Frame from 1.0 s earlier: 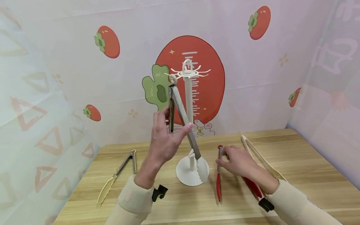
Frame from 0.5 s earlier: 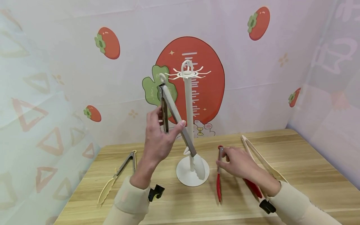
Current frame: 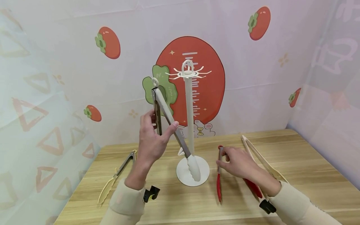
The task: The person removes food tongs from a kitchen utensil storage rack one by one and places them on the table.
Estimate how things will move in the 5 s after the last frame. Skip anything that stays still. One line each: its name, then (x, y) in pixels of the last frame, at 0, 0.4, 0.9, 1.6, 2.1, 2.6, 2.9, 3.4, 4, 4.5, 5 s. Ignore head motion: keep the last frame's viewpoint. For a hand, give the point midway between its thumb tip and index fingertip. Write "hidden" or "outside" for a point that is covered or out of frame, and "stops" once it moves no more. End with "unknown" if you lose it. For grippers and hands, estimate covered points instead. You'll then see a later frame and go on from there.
white-tipped steel tongs: (170, 120) (168, 126) (168, 136) (168, 146) (169, 149) (168, 152) (168, 153) (168, 158) (169, 163) (170, 165) (172, 167)
left hand: (164, 117) (161, 122) (160, 129) (160, 140) (160, 142) (158, 144) (159, 147) (161, 154) (162, 158) (163, 160) (164, 162)

